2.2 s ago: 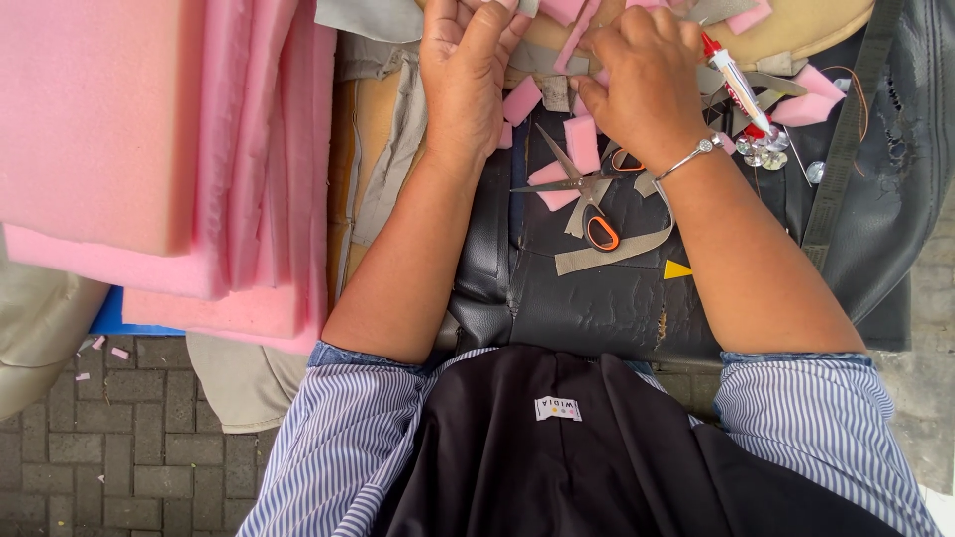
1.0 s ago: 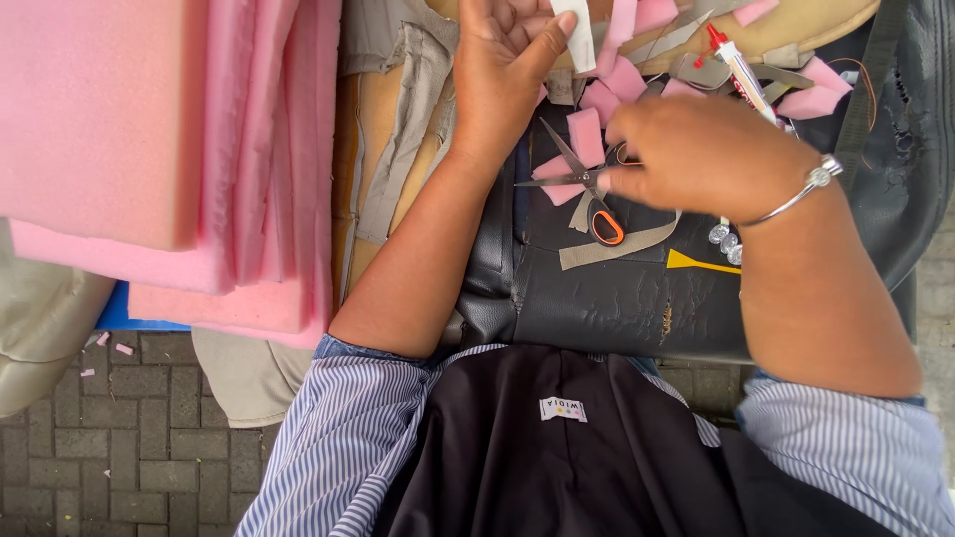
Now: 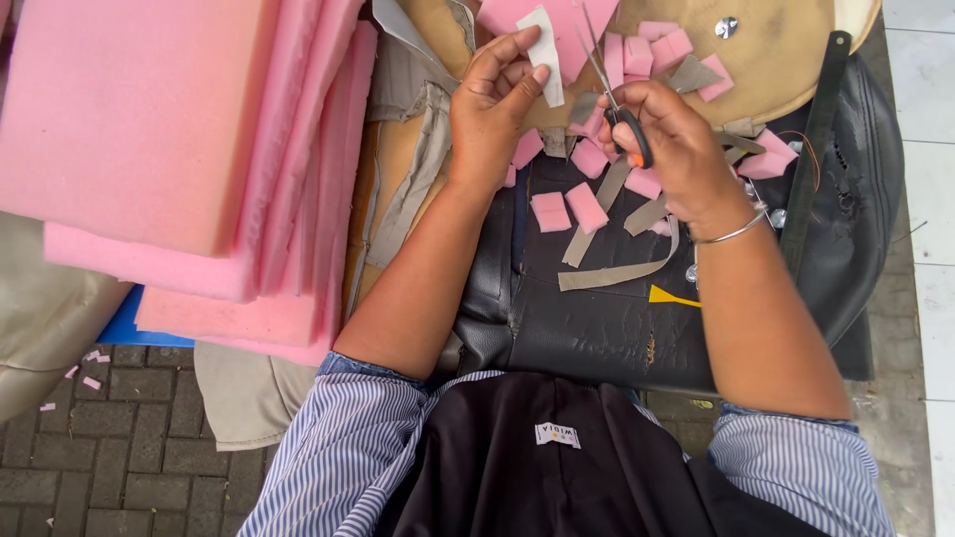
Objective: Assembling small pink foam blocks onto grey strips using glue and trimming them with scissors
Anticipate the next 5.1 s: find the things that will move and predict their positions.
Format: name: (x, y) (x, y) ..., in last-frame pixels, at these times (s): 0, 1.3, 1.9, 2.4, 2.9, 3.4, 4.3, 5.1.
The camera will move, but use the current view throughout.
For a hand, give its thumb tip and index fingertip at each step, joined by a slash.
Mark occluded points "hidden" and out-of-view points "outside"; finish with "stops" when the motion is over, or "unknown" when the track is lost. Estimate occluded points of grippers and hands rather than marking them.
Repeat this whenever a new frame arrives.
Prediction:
orange and black scissors: (613, 104) (592, 100) (601, 99) (587, 109) (603, 101) (590, 118) (610, 109) (574, 211)
short grey fabric strip: (543, 55) (575, 77) (584, 90) (551, 46) (570, 65) (581, 80) (560, 84) (551, 71)
left hand: (544, 71)/(532, 33) (575, 93)/(572, 56) (583, 103)/(583, 63) (535, 59)/(521, 58) (546, 72)/(550, 59) (563, 87)/(544, 50) (560, 84)/(544, 51) (547, 70)/(542, 57)
right hand: (618, 124)/(601, 108) (588, 135)/(589, 111) (597, 133)/(600, 114) (584, 145)/(576, 121) (606, 134)/(596, 116) (594, 146)/(593, 128) (604, 136)/(603, 118) (625, 218)/(583, 220)

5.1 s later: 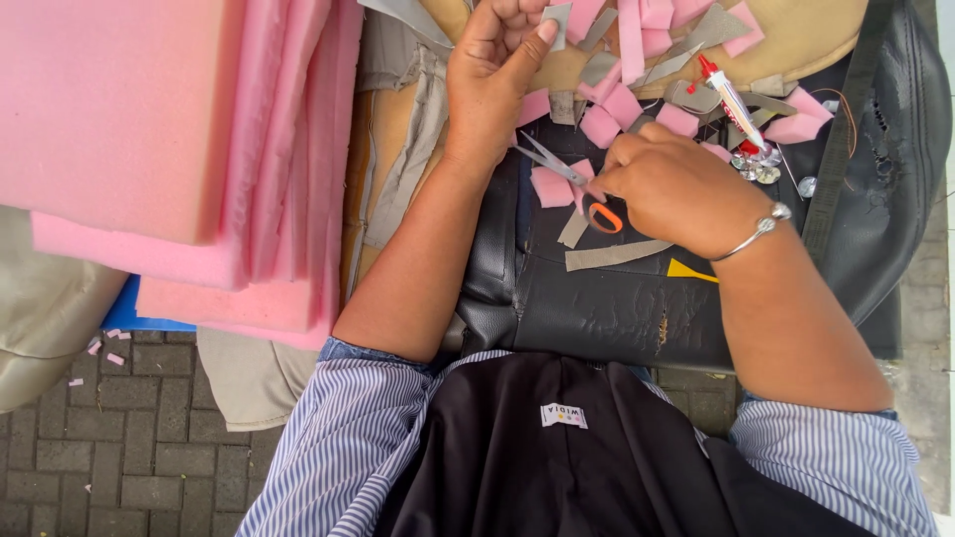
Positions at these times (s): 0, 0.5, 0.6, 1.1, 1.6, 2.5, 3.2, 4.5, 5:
white glue tube with red nozzle: (733, 103) (733, 103) (733, 103) (733, 103) (733, 103) (733, 103) (733, 103) (733, 103) (732, 83)
short grey fabric strip: (555, 25) (569, 73) (572, 77) hidden hidden hidden hidden (566, 86) (566, 86)
small pink foam block: hidden (602, 79) (604, 77) (586, 30) (584, 38) (577, 35) (598, 51) (541, 8) (552, 18)
small grey fabric patch: hidden hidden hidden hidden hidden (590, 56) (608, 52) (525, 5) (537, 15)
left hand: (550, 25)/(544, 9) (559, 64)/(575, 50) (565, 73)/(574, 58) (575, 40)/outside (574, 38)/(588, 1) (564, 28)/(578, 13) (589, 47)/(612, 13) (527, 6)/outside (542, 19)/outside
right hand: (638, 190)/(592, 193) (613, 97)/(605, 42) (610, 97)/(613, 45) (587, 61)/outside (633, 11)/outside (619, 34)/(615, 40) (629, 24)/(631, 19) outside (734, 122)/(744, 79)

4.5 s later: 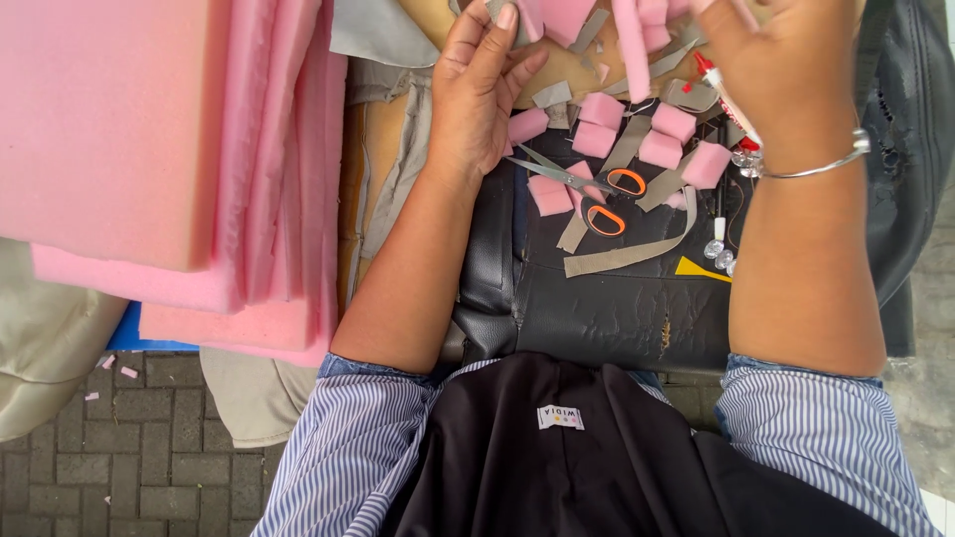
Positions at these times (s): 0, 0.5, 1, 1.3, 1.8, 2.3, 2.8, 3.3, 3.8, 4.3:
white glue tube with red nozzle: (725, 98) (721, 84) outside (610, 50) (595, 69) (596, 54) (605, 49) (644, 47) (613, 57) (617, 57)
small pink foam block: (522, 16) (535, 25) (545, 29) (535, 33) (542, 33) (543, 35) (545, 40) (554, 48) stops
small grey fabric patch: (506, 15) (519, 23) (528, 29) (523, 28) (529, 28) (531, 29) (534, 34) (547, 69) (531, 66) (534, 64)
left hand: (508, 15)/(513, 5) (524, 27)/(525, 7) (527, 31)/outside (519, 29)/(536, 6) (525, 27)/(541, 9) (528, 27)/(541, 17) (532, 31)/(548, 17) (561, 66)/outside (552, 78)/outside (559, 78)/outside
right hand: outside (730, 119)/(738, 75) (677, 13)/outside (611, 56)/(619, 32) (609, 69)/(603, 48) (621, 55)/(617, 32) (624, 51)/(619, 32) (642, 43)/(645, 23) (631, 69)/(625, 47) (633, 67)/(629, 44)

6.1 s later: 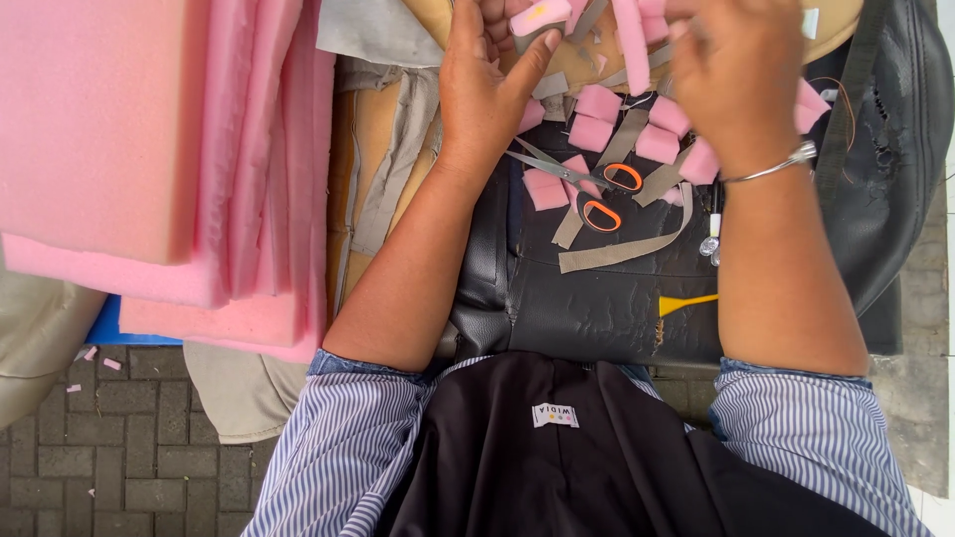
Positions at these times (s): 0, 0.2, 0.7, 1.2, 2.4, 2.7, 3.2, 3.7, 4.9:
short grey fabric strip: (551, 85) (551, 85) (599, 54) (582, 52) (584, 55) (576, 48) (592, 39) (588, 49) (601, 41)
small pink foam block: (540, 16) (528, 11) (552, 28) (571, 56) (577, 60) (575, 53) (592, 43) (590, 52) (599, 45)
small grey fabric patch: (539, 36) (526, 30) (531, 44) (551, 59) hidden hidden hidden hidden hidden
left hand: (551, 33)/(521, 5) (540, 30)/(508, 9) (552, 50)/(536, 16) (566, 81)/outside (568, 71)/(577, 42) (579, 62)/(567, 37) (583, 59)/(569, 13) (583, 68)/(571, 0) (592, 79)/(569, 3)
right hand: (658, 49)/(637, 35) (575, 93)/(565, 74) (613, 48)/(604, 46) (601, 43)/(613, 14) (597, 48)/(612, 7) (598, 48)/(601, 18) (587, 59)/(612, 19) (589, 75)/(609, 21) (593, 55)/outside

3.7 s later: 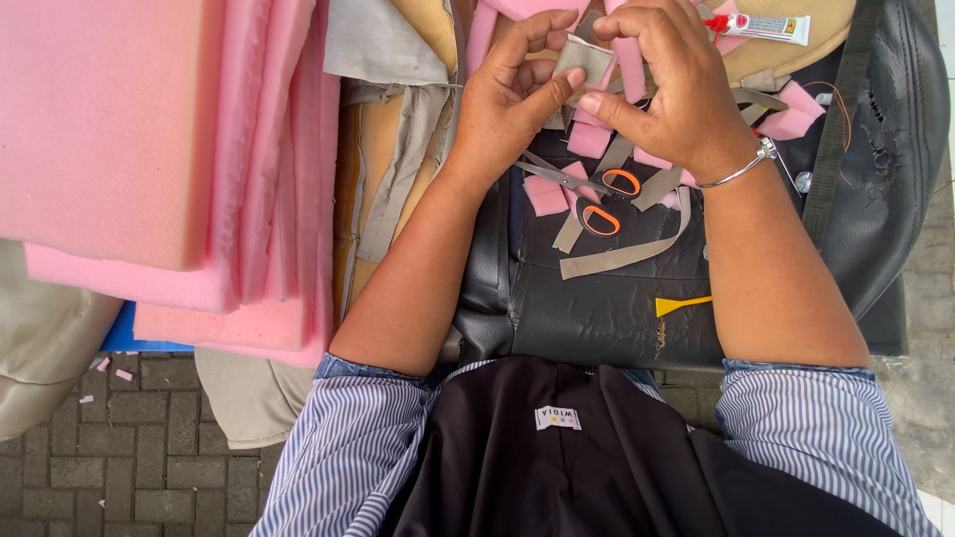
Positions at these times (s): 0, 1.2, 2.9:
left hand: (580, 79)/(568, 15) (589, 89)/(566, 18) (512, 35)/(493, 39)
right hand: (586, 86)/(603, 35) (589, 67)/(605, 8) (668, 45)/(687, 54)

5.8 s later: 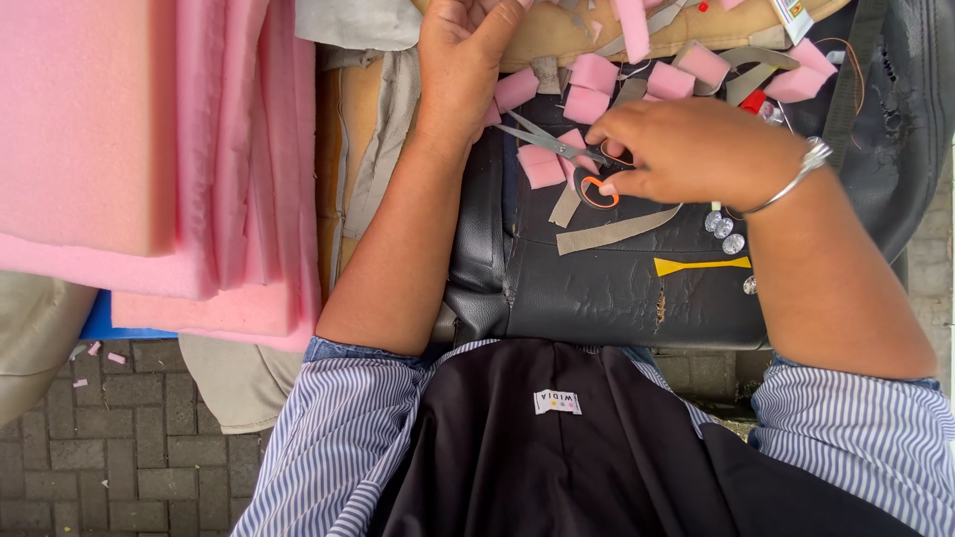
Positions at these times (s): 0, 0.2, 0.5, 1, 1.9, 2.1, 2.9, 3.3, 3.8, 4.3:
orange and black scissors: (576, 152) (577, 151) (646, 41) outside (622, 8) (592, 10) (595, 7) (586, 14) (567, 29) (564, 29)
long grey fabric strip: (591, 167) (591, 167) (591, 167) (591, 167) outside outside outside outside outside outside
left hand: outside outside outside (626, 154)/(593, 125) outside outside outside outside outside outside
right hand: (614, 180)/(608, 147) (609, 179)/(602, 149) (660, 87)/(629, 56) (677, 5)/(672, 16) (653, 39)/(616, 28) (617, 48)/(595, 29) (612, 46)/(592, 31) (596, 62)/(584, 39) (587, 78)/(570, 56) (588, 78)/(569, 62)

